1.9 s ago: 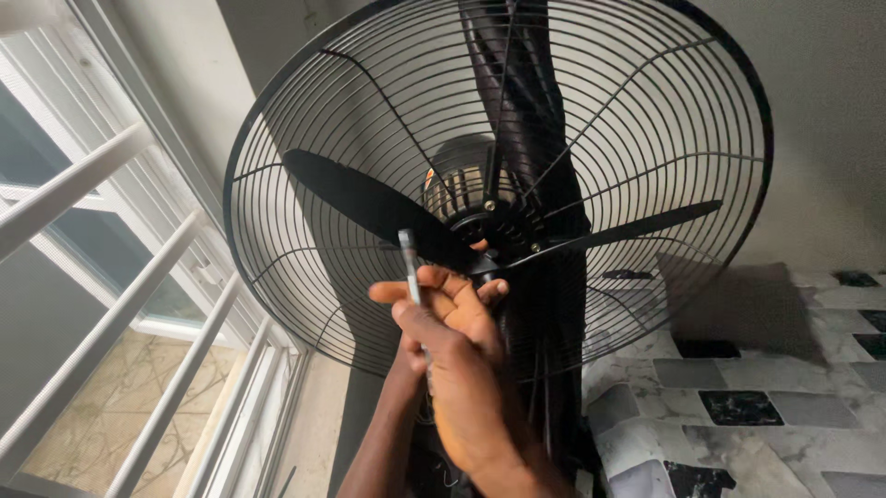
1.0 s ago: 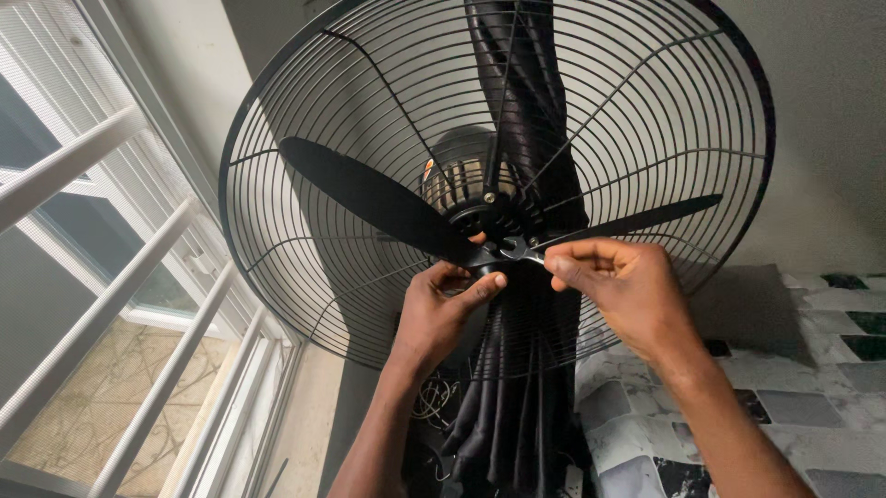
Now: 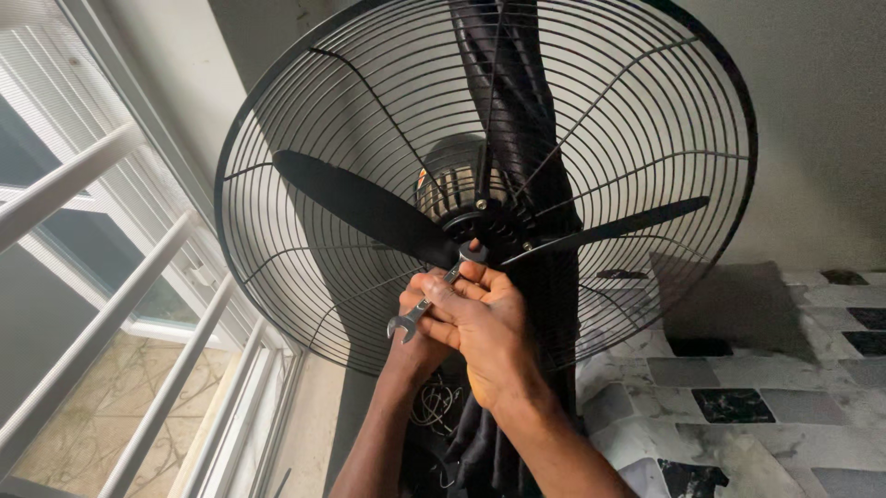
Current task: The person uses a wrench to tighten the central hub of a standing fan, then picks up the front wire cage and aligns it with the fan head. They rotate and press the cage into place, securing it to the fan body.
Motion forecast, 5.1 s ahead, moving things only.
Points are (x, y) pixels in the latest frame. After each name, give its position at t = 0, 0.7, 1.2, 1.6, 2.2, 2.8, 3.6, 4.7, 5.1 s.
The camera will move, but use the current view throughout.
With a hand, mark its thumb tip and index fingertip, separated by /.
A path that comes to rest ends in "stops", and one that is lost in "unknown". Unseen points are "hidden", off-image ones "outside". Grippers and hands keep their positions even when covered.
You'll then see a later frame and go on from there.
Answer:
silver open-end wrench: (438, 293) (536, 300) (542, 257) (539, 259) (507, 286) (435, 275) (463, 278) (510, 294) (427, 274)
left hand: (471, 301)/(458, 293) (489, 282)/(477, 284) (487, 283)/(474, 282) (486, 281)/(470, 247) (481, 286)/(473, 269) (466, 293)/(461, 261) (474, 289)/(473, 270) (474, 284)/(468, 277) (465, 301)/(466, 291)
right hand: (440, 280)/(459, 267) (555, 286)/(527, 286) (550, 260)/(543, 252) (547, 259)/(542, 252) (513, 288)/(504, 275) (429, 266)/(426, 269) (488, 287)/(456, 271) (517, 283)/(486, 295) (435, 258)/(415, 267)

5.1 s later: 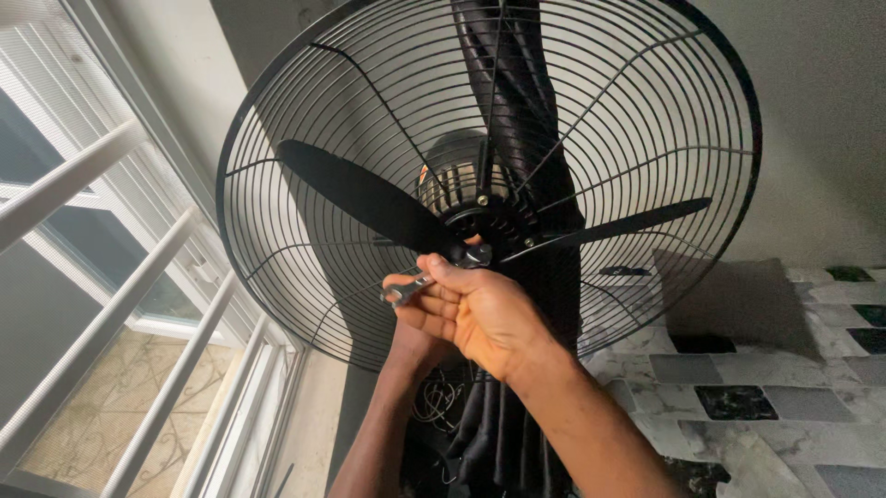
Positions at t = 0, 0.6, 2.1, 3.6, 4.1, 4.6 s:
silver open-end wrench: (433, 275) (516, 269) (524, 283) (537, 269) (529, 277) (516, 279)
left hand: (471, 301)/(472, 291) (486, 280)/(477, 280) (491, 282)/(483, 266) (489, 278)/(473, 242) stops
right hand: (442, 259)/(421, 268) (513, 278)/(496, 263) (540, 276)/(517, 273) (555, 262)/(525, 258) (547, 277)/(518, 265) (533, 282)/(507, 265)

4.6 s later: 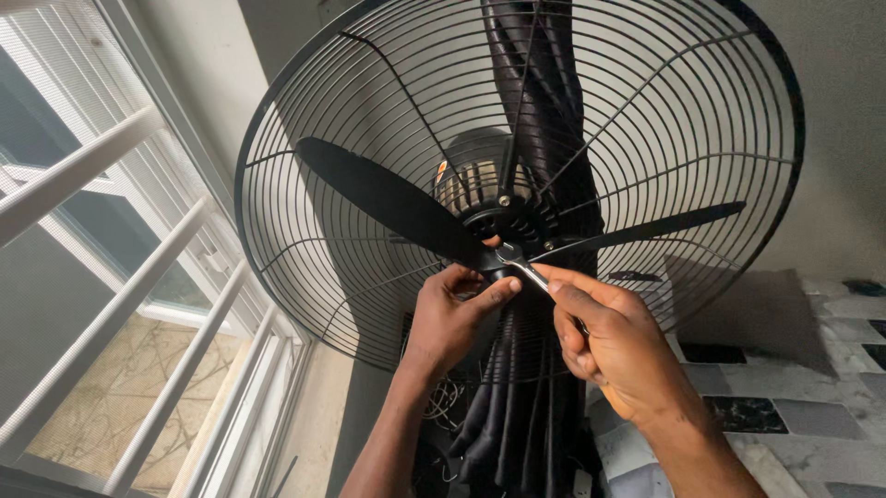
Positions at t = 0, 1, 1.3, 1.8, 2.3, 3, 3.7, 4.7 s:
silver open-end wrench: (541, 284) (443, 247) (450, 281) (483, 278) (577, 268) (545, 287) (455, 301) (562, 265)
left hand: (513, 284)/(500, 250) (494, 298)/(490, 267) (468, 281)/(488, 267) (499, 286)/(496, 280) (518, 286)/(502, 248) (513, 285)/(501, 251) (478, 286)/(487, 255) (518, 285)/(502, 249)
right hand: (559, 288)/(531, 269) (448, 231)/(427, 235) (455, 265)/(428, 282) (493, 280)/(457, 290) (582, 271)/(577, 259) (553, 287)/(552, 276) (445, 304)/(442, 265) (562, 262)/(556, 260)

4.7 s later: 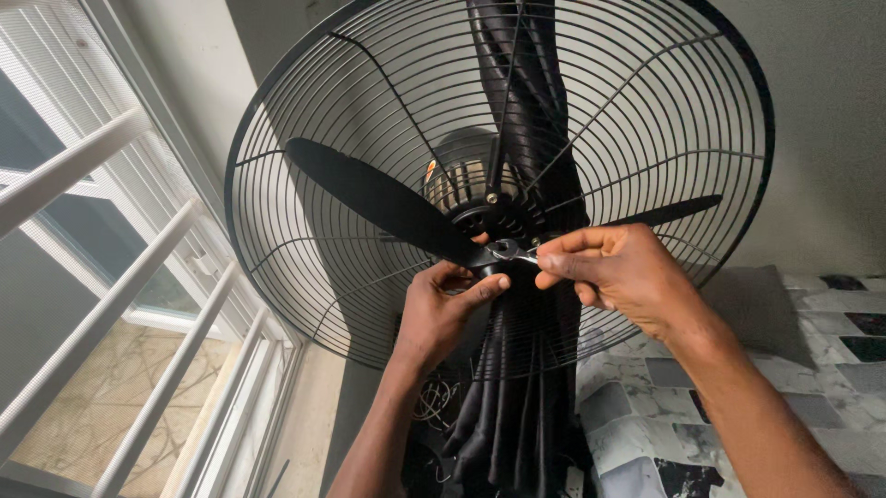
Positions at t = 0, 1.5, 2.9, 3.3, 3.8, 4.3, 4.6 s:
silver open-end wrench: (548, 261) (492, 297) (466, 272) (528, 263) (549, 273) (525, 285) (503, 298)
left hand: (506, 282)/(490, 247) (482, 287)/(476, 283) (472, 285)/(470, 286) (501, 283)/(480, 290) (495, 287)/(481, 285) (496, 286)/(479, 288) (487, 280)/(478, 273)
right hand: (547, 258)/(542, 258) (485, 287)/(472, 263) (478, 253)/(467, 254) (538, 260)/(512, 250) (555, 260)/(539, 272) (533, 266)/(507, 284) (504, 267)/(474, 286)

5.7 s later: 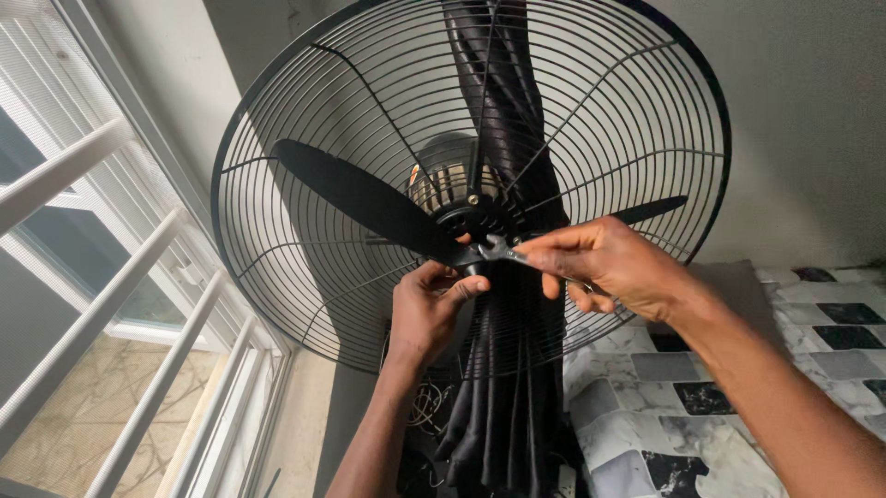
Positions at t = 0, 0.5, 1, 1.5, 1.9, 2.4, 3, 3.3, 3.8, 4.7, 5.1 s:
silver open-end wrench: (540, 261) (530, 263) (528, 267) (527, 262) (525, 261) (514, 260) (512, 271) (513, 272) (528, 283) (443, 393) (389, 431)
left hand: (485, 281)/(469, 276) (486, 282)/(471, 271) (484, 283)/(464, 273) (486, 282)/(463, 274) (486, 276)/(465, 236) (482, 278)/(461, 236) (488, 276)/(462, 244) (489, 274)/(464, 231) (487, 284)/(466, 260) (418, 352)/(444, 344) (361, 418)/(374, 408)
right hand: (540, 258)/(523, 253) (525, 248)/(518, 263) (537, 256)/(528, 268) (544, 258)/(534, 263) (541, 256)/(524, 260) (525, 254)/(508, 257) (522, 267)/(504, 265) (523, 267)/(507, 264) (538, 281)/(515, 273) (457, 406)/(444, 397) (408, 420)/(400, 403)

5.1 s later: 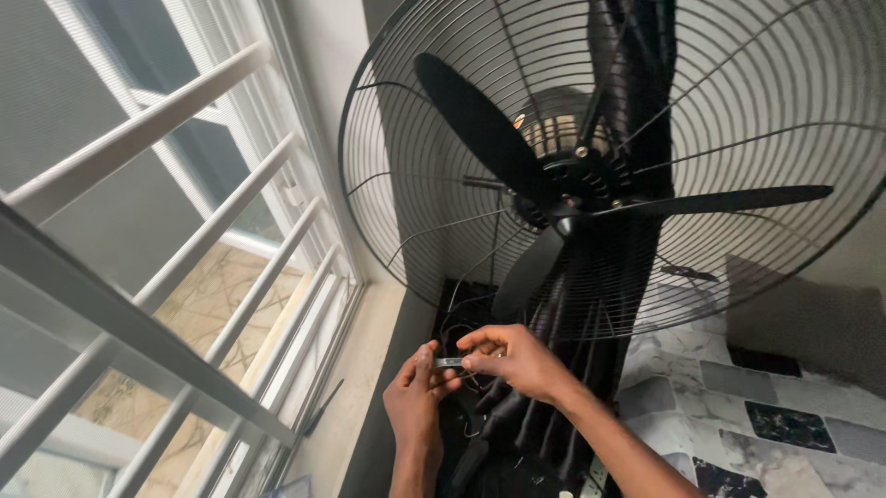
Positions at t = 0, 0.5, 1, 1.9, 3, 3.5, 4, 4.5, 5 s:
silver open-end wrench: (451, 362) (374, 442) (353, 426) (344, 407) (344, 407) (344, 407) (344, 407) hidden hidden
black three-blade fan propeller: (565, 219) (565, 219) (565, 219) (565, 219) (584, 214) stops
left hand: (425, 348)/(436, 346) (354, 473)/(342, 459) (346, 454)/(334, 447) (392, 393)/(389, 385) (716, 469)/(673, 418) (548, 314)/(554, 306) (568, 267)/(565, 254) (580, 239)/(581, 218) (616, 256)/(624, 212)
right hand: (468, 362)/(462, 346) (407, 417)/(401, 397) (383, 398)/(383, 385) (412, 389)/(408, 383) (488, 408)/(485, 395) (544, 365)/(541, 373) (595, 272)/(597, 243) (583, 274)/(594, 240) (582, 275)/(580, 265)

